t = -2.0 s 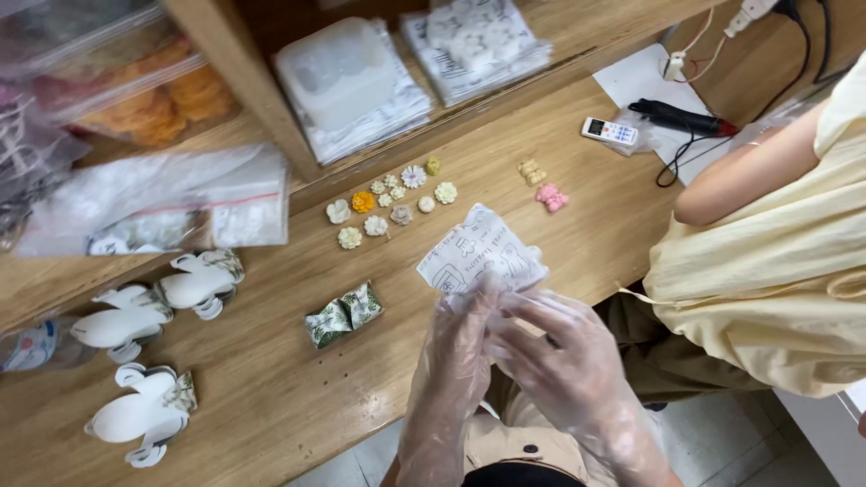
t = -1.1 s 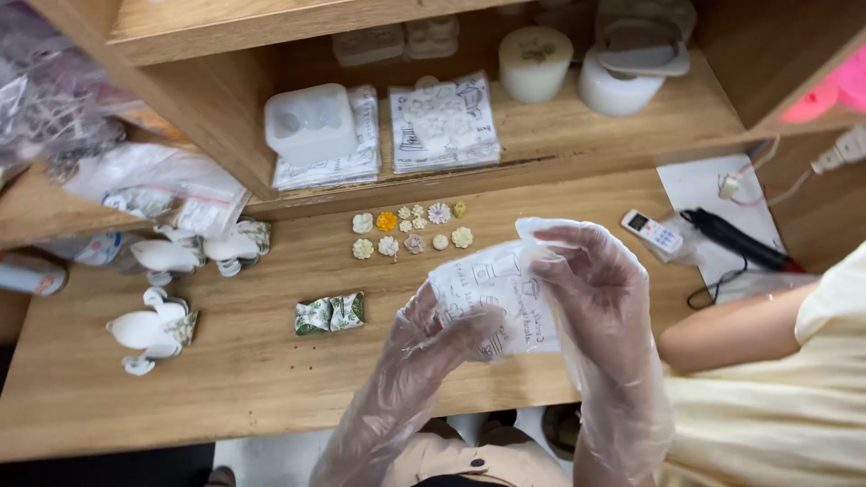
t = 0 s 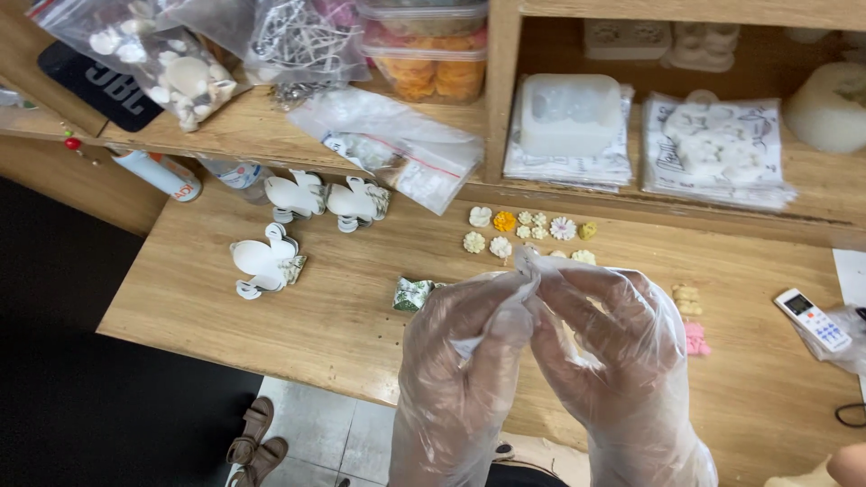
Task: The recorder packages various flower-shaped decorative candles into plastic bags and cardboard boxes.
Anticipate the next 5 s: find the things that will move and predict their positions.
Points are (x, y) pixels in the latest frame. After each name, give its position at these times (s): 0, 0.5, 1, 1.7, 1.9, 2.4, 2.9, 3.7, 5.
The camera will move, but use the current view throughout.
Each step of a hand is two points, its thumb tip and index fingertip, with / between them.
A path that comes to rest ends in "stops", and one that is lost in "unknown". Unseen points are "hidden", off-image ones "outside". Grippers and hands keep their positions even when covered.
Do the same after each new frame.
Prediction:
small printed plastic bag: (495, 306) (462, 287) (506, 340) (444, 337) (447, 344) (480, 355) (522, 346) (399, 336) (338, 310)
purple-speckled flower candle: hidden hidden hidden (434, 338) (444, 343) (470, 361) (534, 358) (516, 320) (462, 267)
left hand: (514, 316)/(517, 291) (435, 279)/(458, 274) (448, 346)/(457, 321) (366, 388)/(366, 264) (400, 332)/(421, 302) (451, 324)/(469, 318) (498, 302)/(512, 309) (370, 319)/(394, 314) (310, 292)/(338, 288)
right hand: (536, 316)/(539, 287) (541, 270)/(557, 244) (511, 325)/(499, 284) (482, 351)/(472, 327) (489, 356)/(473, 329) (506, 375)/(497, 331) (536, 373)/(538, 347) (504, 323)/(509, 312) (438, 272)/(460, 257)

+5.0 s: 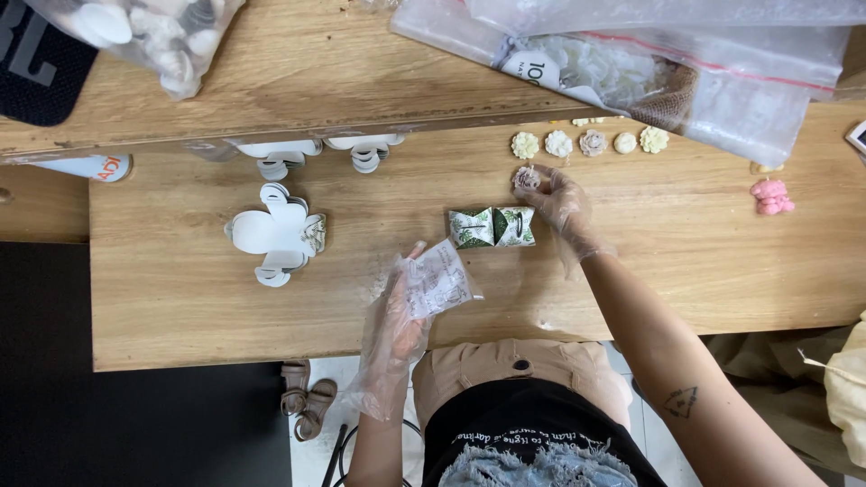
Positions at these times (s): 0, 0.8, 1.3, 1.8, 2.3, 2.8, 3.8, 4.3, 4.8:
small printed plastic bag: (436, 279) (496, 254) (660, 265) (770, 370) (837, 417) (784, 375) (677, 345) (780, 374) outside
left hand: (399, 268)/(420, 250) (458, 253)/(459, 228) (612, 275)/(597, 243) (790, 368)/(729, 300) (841, 413)/(847, 356) (746, 360)/(739, 350) (636, 316)/(639, 297) (750, 340)/(754, 325) outside
right hand: (517, 195)/(534, 169) (566, 250)/(548, 249) (698, 278)/(687, 281) (779, 356)/(770, 343) (861, 401)/(853, 371) (803, 360)/(790, 351) (735, 323)/(709, 327) (809, 338)/(799, 350) outside

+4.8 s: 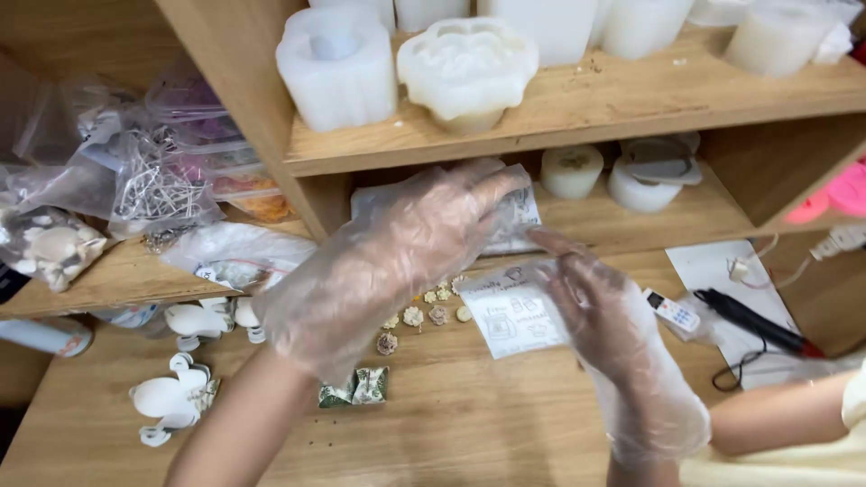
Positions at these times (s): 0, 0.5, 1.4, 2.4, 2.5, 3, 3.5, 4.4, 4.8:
small printed plastic bag: (514, 310) (533, 299) (538, 297) (485, 209) (486, 209) (490, 211) (469, 191) (498, 209) (522, 213)
left hand: (488, 211)/(516, 168) (533, 202)/(551, 162) (463, 333)/(459, 275) (463, 318)/(463, 306) (461, 324)/(471, 294) (457, 323)/(474, 285) (533, 196)/(526, 151) (488, 247)/(500, 192) (485, 227)/(492, 193)
right hand: (538, 277)/(546, 273) (550, 266)/(537, 247) (559, 271)/(557, 252) (509, 171)/(526, 169) (511, 171)/(524, 169) (503, 185)/(529, 185) (534, 202)/(544, 184) (530, 190)/(530, 179) (548, 172)/(551, 188)

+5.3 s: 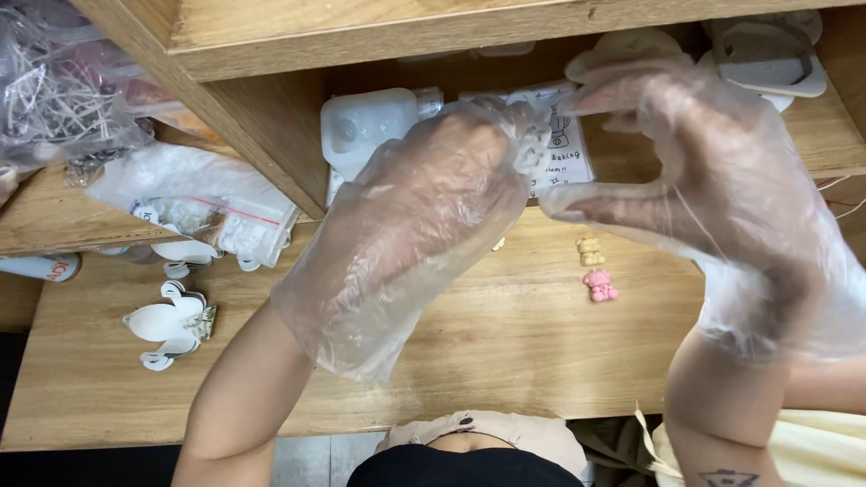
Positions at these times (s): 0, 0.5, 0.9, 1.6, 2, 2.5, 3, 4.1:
flat white silicone flower mold: (528, 138) (518, 153) (498, 140) (498, 140) (498, 140) hidden hidden hidden
leaf-print cardboard favor box: (369, 313) (369, 313) (369, 313) (369, 313) (369, 313) (369, 313) (359, 317) (420, 348)
left hand: (562, 183)/(558, 137) (519, 192)/(525, 143) (440, 212)/(484, 130) (396, 387)/(416, 321) (308, 315)/(307, 293) (256, 362)/(247, 351) (299, 384)/(306, 379) (383, 365)/(385, 346)
right hand: (568, 222)/(602, 114) (538, 220)/(531, 99) (535, 208)/(503, 97) (636, 147)/(594, 155) (404, 390)/(414, 350) (315, 451)/(312, 438) (349, 311)/(340, 312) (423, 356)/(421, 350)

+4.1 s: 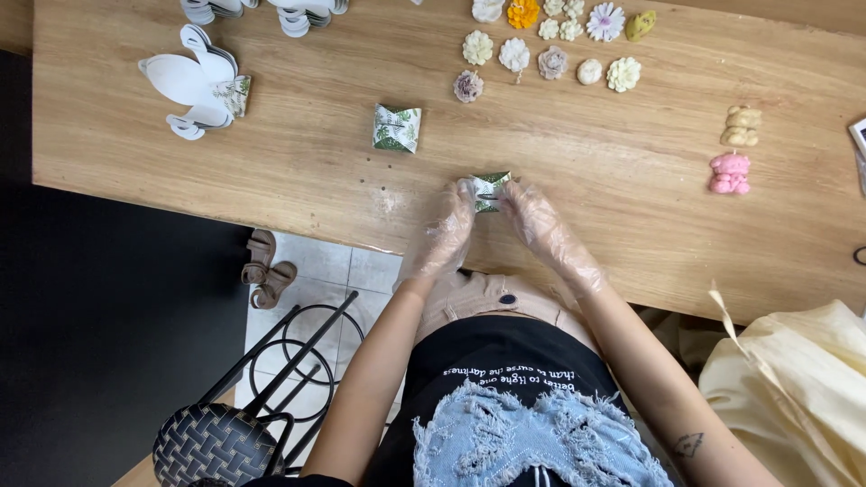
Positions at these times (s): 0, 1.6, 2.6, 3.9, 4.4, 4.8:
leaf-print cardboard favor box: (490, 192) (487, 196) (494, 196) (490, 184) (493, 191) (506, 179)
left hand: (453, 202)/(462, 182) (469, 186)/(470, 203) (487, 201)/(493, 198) (523, 233)/(519, 217) (530, 238)/(543, 215) (559, 222)/(564, 207)
right hand: (503, 205)/(502, 198) (501, 206)/(507, 194) (505, 210)/(509, 197) (520, 230)/(532, 215) (556, 199)/(551, 187) (507, 189)/(500, 182)

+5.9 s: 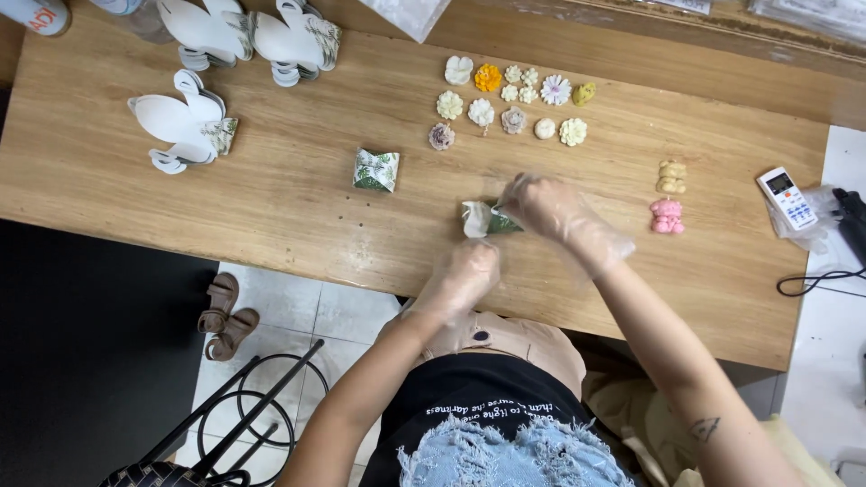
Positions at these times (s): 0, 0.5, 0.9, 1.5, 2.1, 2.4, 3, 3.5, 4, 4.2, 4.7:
leaf-print cardboard favor box: (495, 218) (488, 229) (489, 226) (498, 230) (493, 226) (488, 219) (481, 217) (477, 228) (475, 225) (479, 222) (482, 223)
white flower candle in plastic wrap: hidden hidden hidden hidden hidden hidden (485, 211) (485, 211) (487, 212) (520, 215) (563, 230)
left hand: (482, 258)/(482, 258) (470, 231)/(468, 223) (481, 222)/(479, 223) (484, 225)/(484, 216) (489, 224)/(484, 223) (482, 206)/(482, 207) (464, 214)/(459, 213) (455, 252)/(482, 192) (461, 264)/(479, 186) (463, 263)/(472, 182) (466, 235)/(450, 197)
right hand: (507, 204)/(517, 199) (500, 237)/(498, 230) (502, 230)/(505, 226) (502, 231)/(500, 225) (509, 234)/(489, 219) (498, 245)/(498, 205) (523, 232)/(523, 230) (514, 232)/(518, 228) (506, 223)/(507, 222) (540, 223)/(541, 223) (566, 238)/(587, 221)

